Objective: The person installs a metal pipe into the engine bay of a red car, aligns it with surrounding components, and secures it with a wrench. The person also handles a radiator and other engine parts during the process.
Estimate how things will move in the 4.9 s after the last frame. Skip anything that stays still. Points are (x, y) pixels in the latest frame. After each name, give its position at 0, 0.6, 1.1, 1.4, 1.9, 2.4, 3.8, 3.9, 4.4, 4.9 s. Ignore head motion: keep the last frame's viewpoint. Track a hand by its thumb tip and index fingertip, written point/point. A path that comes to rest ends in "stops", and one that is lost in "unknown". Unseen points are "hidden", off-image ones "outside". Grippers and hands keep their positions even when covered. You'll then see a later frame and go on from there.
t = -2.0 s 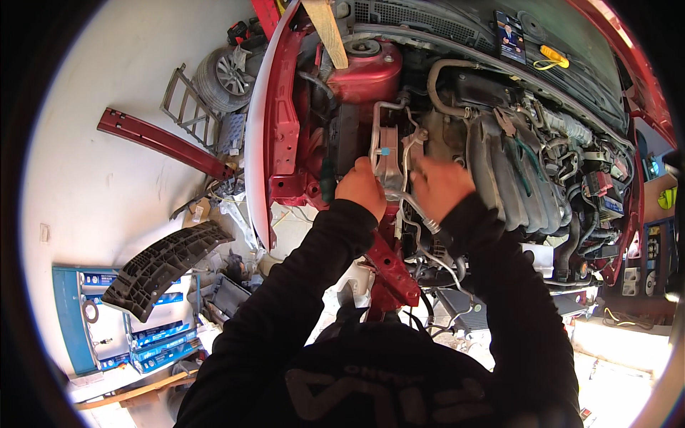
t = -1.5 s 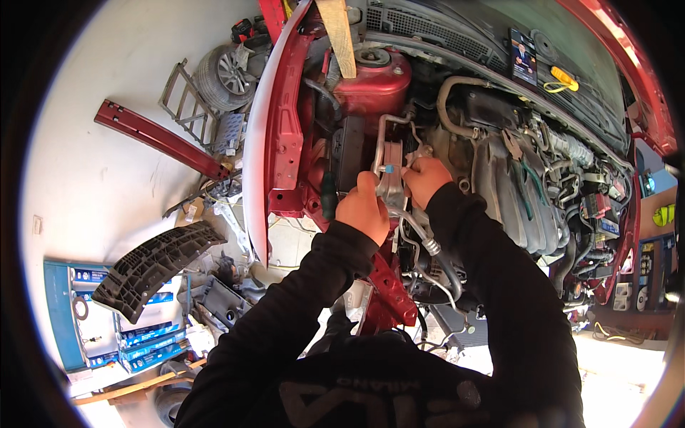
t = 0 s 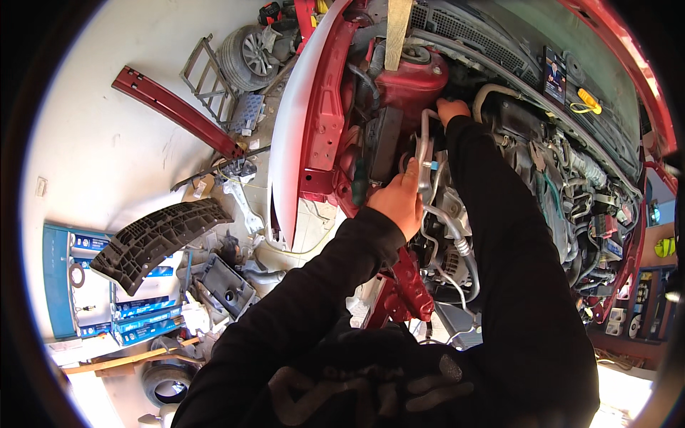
thin bent metal pipe: (424, 225) (421, 228) (418, 225) (418, 227) (416, 227) (415, 224) (408, 220) (407, 221) (410, 221) (396, 217)
left hand: (414, 200)/(407, 163) (418, 199)/(412, 189) (403, 203)/(417, 179) (414, 204)/(409, 190) (404, 203)/(434, 191) (392, 202)/(431, 192) (393, 159)/(417, 161) (396, 157)/(418, 162) (424, 171)/(426, 168) (398, 160)/(414, 165)
right hand: (436, 106)/(440, 108) (470, 169)/(475, 157) (432, 159)/(432, 166) (439, 140)/(440, 157) (433, 142)/(428, 155) (432, 134)/(436, 149) (415, 254)/(418, 239) (416, 256)/(418, 238) (418, 261)/(421, 240) (409, 253)/(405, 234)

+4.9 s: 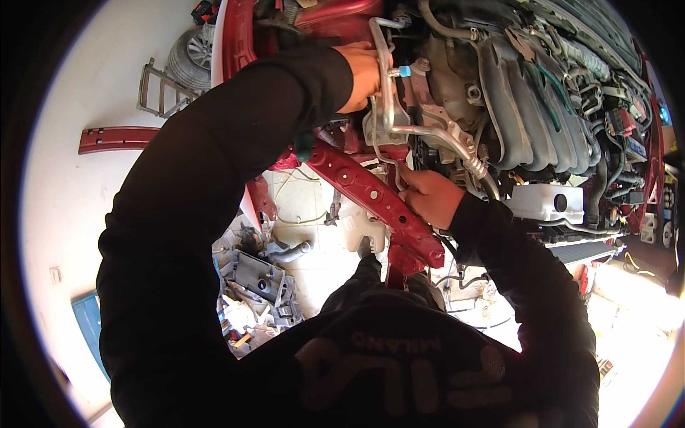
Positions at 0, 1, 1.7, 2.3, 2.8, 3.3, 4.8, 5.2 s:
thin bent metal pipe: (378, 156) (371, 156) (359, 154) (371, 155) (358, 151) (354, 147) (356, 152) (360, 154)
left hand: (358, 94)/(377, 94) (365, 106)/(379, 101) (346, 121)/(356, 115) (349, 123)/(360, 107) (337, 121)/(349, 108) (340, 122)/(346, 110) (350, 70)/(363, 51) (353, 72)/(367, 56)
right hand: (404, 192)/(395, 172) (379, 176)/(381, 166) (358, 169)/(367, 165) (459, 244)/(463, 215) (454, 206)/(454, 204) (451, 198)/(452, 192) (444, 213)/(442, 208) (446, 225)/(450, 212)

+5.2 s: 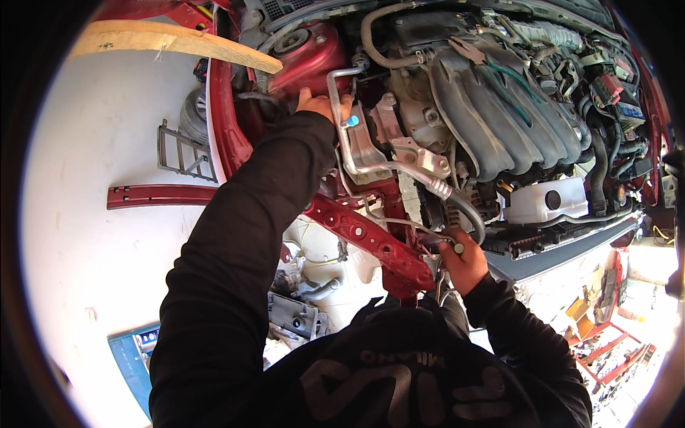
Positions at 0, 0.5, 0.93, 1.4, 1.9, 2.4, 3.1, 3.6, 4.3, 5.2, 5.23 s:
thin bent metal pipe: (352, 195) (358, 195) (368, 199) (362, 203) (363, 193) (366, 193) (367, 194) (374, 192) (378, 193) (352, 186) (351, 186)
left hand: (335, 119)/(345, 100) (353, 126)/(351, 110) (367, 122)/(363, 109) (358, 119)/(354, 109) (349, 115)/(348, 109) (344, 115)/(343, 113) (342, 123)/(342, 117) (349, 114)/(350, 111) (353, 114)/(352, 113) (341, 117)/(337, 111) (342, 116)/(337, 111)
right hand: (442, 247)/(446, 233) (389, 124)/(382, 113) (379, 91)/(382, 82) (374, 90)/(376, 80) (371, 90)/(373, 80) (374, 90)/(376, 79) (373, 88)/(375, 77) (374, 87)/(377, 75) (378, 88)/(381, 74) (378, 105)/(376, 105) (376, 103)/(374, 105)

